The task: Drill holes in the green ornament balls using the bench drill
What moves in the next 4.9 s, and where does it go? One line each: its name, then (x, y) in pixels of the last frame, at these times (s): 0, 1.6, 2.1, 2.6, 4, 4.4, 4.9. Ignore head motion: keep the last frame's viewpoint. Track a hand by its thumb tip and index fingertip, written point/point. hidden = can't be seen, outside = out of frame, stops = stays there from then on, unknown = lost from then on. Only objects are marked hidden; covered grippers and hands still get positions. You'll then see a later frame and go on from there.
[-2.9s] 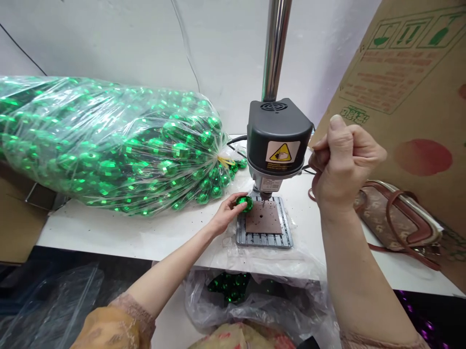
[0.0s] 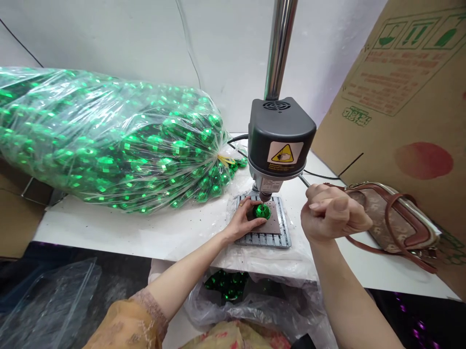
green faceted ornament ball: hidden (234, 162) (238, 173) (240, 178) (259, 207) (263, 211) (263, 211)
bench drill feed lever: (313, 192) (317, 167) (316, 164) (317, 166) (319, 169) (319, 168) (320, 178)
right hand: (335, 199)/(312, 212) (340, 126)/(321, 154) (339, 128)/(319, 155) (342, 128)/(320, 157) (347, 127)/(322, 160) (347, 128)/(321, 161) (344, 146)/(320, 174)

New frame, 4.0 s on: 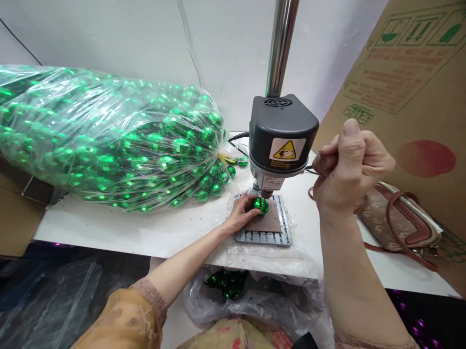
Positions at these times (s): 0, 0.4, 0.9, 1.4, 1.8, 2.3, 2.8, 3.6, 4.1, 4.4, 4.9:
green faceted ornament ball: (242, 161) (242, 161) (242, 161) (242, 161) (242, 161) (242, 161) (242, 161) (242, 161) (243, 175) (243, 183) (244, 197)
bench drill feed lever: (321, 166) (322, 165) (322, 175) (317, 185) (315, 191) (314, 193) (320, 167) (320, 165) stops
left hand: (262, 209)/(259, 198) (267, 219)/(263, 203) (266, 219)/(262, 202) (267, 220)/(262, 203) (267, 219)/(262, 203) (267, 219)/(262, 203) (265, 217)/(257, 202) (232, 211)/(240, 211) unknown
right hand: (351, 123)/(325, 157) (350, 123)/(323, 158) (347, 142)/(322, 171) (344, 177)/(319, 197) (340, 189)/(317, 204) (330, 199)/(313, 214) (340, 126)/(325, 158) (342, 123)/(325, 154) stops

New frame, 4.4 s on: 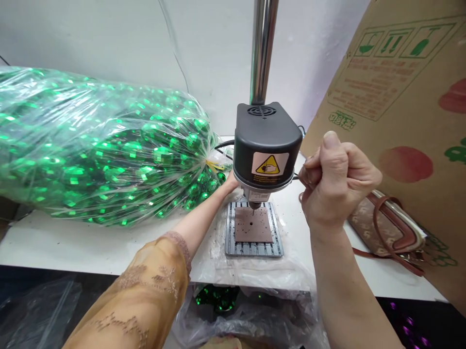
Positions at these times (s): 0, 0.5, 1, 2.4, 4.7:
green faceted ornament ball: (230, 197) (231, 212) (249, 222) (251, 225) hidden
bench drill feed lever: (307, 176) (309, 178) (312, 178) (304, 204) (309, 179)
right hand: (328, 136)/(307, 169) (330, 135)/(309, 169) (329, 136)/(310, 170) (330, 203)/(306, 217) (328, 138)/(308, 169)

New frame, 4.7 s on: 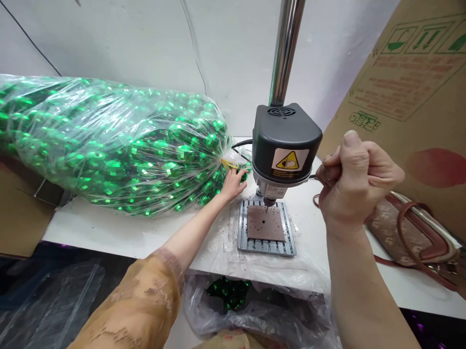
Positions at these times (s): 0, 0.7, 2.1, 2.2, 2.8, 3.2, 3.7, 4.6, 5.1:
green faceted ornament ball: (242, 175) (259, 215) (266, 218) (267, 217) (267, 218) (249, 283) hidden hidden hidden
bench drill feed lever: (326, 174) (327, 176) (318, 199) (319, 198) (320, 197) (325, 171) stops
left hand: (248, 181)/(249, 173) (261, 216)/(254, 206) (271, 225)/(264, 209) (271, 225)/(264, 209) (271, 224)/(264, 209) (264, 295)/(255, 267) (239, 213)/(249, 210) (238, 189)/(238, 183) (237, 180)/(237, 176)
right hand: (347, 135)/(325, 165) (348, 135)/(327, 166) (343, 200)/(320, 215) (344, 201)/(320, 216) (349, 187)/(325, 209) (344, 127)/(329, 159) (345, 128)/(329, 159) stops

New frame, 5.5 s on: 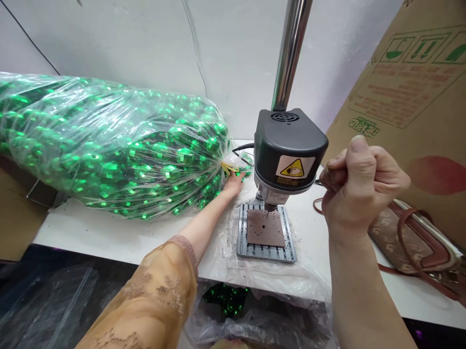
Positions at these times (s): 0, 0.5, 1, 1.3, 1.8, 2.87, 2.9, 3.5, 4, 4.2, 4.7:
green faceted ornament ball: hidden (246, 205) (261, 216) (263, 220) (266, 222) stops
bench drill feed lever: (329, 179) (330, 179) (331, 179) (331, 180) (331, 191) (321, 207) (321, 207) (330, 163) (331, 192) (325, 209) (320, 211)
right hand: (355, 140)/(333, 168) (357, 140)/(333, 168) (357, 140)/(334, 169) (356, 140)/(333, 170) (358, 163)/(333, 190) (351, 221)/(326, 231) (350, 222)/(325, 232) (342, 116)/(333, 149) (363, 158)/(337, 189) (357, 196)/(332, 219) (341, 226)/(320, 236)

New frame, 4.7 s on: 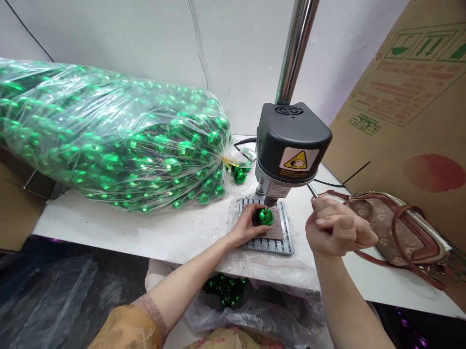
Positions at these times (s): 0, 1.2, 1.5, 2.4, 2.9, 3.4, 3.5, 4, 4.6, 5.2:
green faceted ornament ball: (240, 174) (240, 174) (242, 175) (260, 214) (266, 216) (267, 216) (267, 216) (266, 216) (267, 216) (253, 246)
bench drill feed lever: (320, 204) (332, 170) (332, 170) (333, 170) (333, 170) (329, 192) (327, 193) (324, 198) (324, 203) (332, 172)
left hand: (272, 229)/(265, 208) (239, 233)/(249, 227) (244, 181)/(246, 171) (263, 221)/(258, 203) (273, 226)/(264, 207) (272, 227)/(264, 208) (271, 227)/(264, 208) (272, 227)/(265, 208) (272, 227)/(264, 208) (263, 255)/(255, 237)
right hand: (340, 217)/(319, 228) (354, 128)/(337, 157) (354, 127)/(336, 157) (357, 128)/(335, 159) (356, 128)/(335, 160) (360, 177)/(330, 200) (359, 182)/(330, 203) (355, 200)/(324, 215) (351, 206)/(324, 221) (355, 129)/(338, 159)

